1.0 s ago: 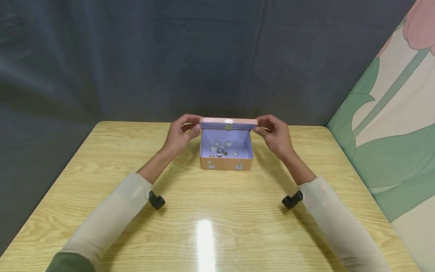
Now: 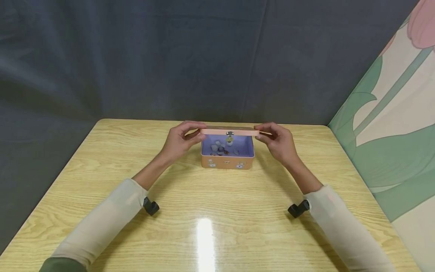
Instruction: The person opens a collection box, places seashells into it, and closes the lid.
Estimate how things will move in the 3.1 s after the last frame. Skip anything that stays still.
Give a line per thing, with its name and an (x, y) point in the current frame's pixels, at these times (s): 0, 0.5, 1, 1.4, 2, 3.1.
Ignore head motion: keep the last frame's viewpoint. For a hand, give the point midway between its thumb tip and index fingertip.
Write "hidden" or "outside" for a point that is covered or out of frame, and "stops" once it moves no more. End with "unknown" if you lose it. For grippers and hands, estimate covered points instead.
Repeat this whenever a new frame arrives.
left hand: (209, 132) (209, 138) (209, 140) (209, 143) (209, 151) (209, 158)
right hand: (261, 133) (262, 141) (251, 155) (238, 158) (236, 168) (235, 174)

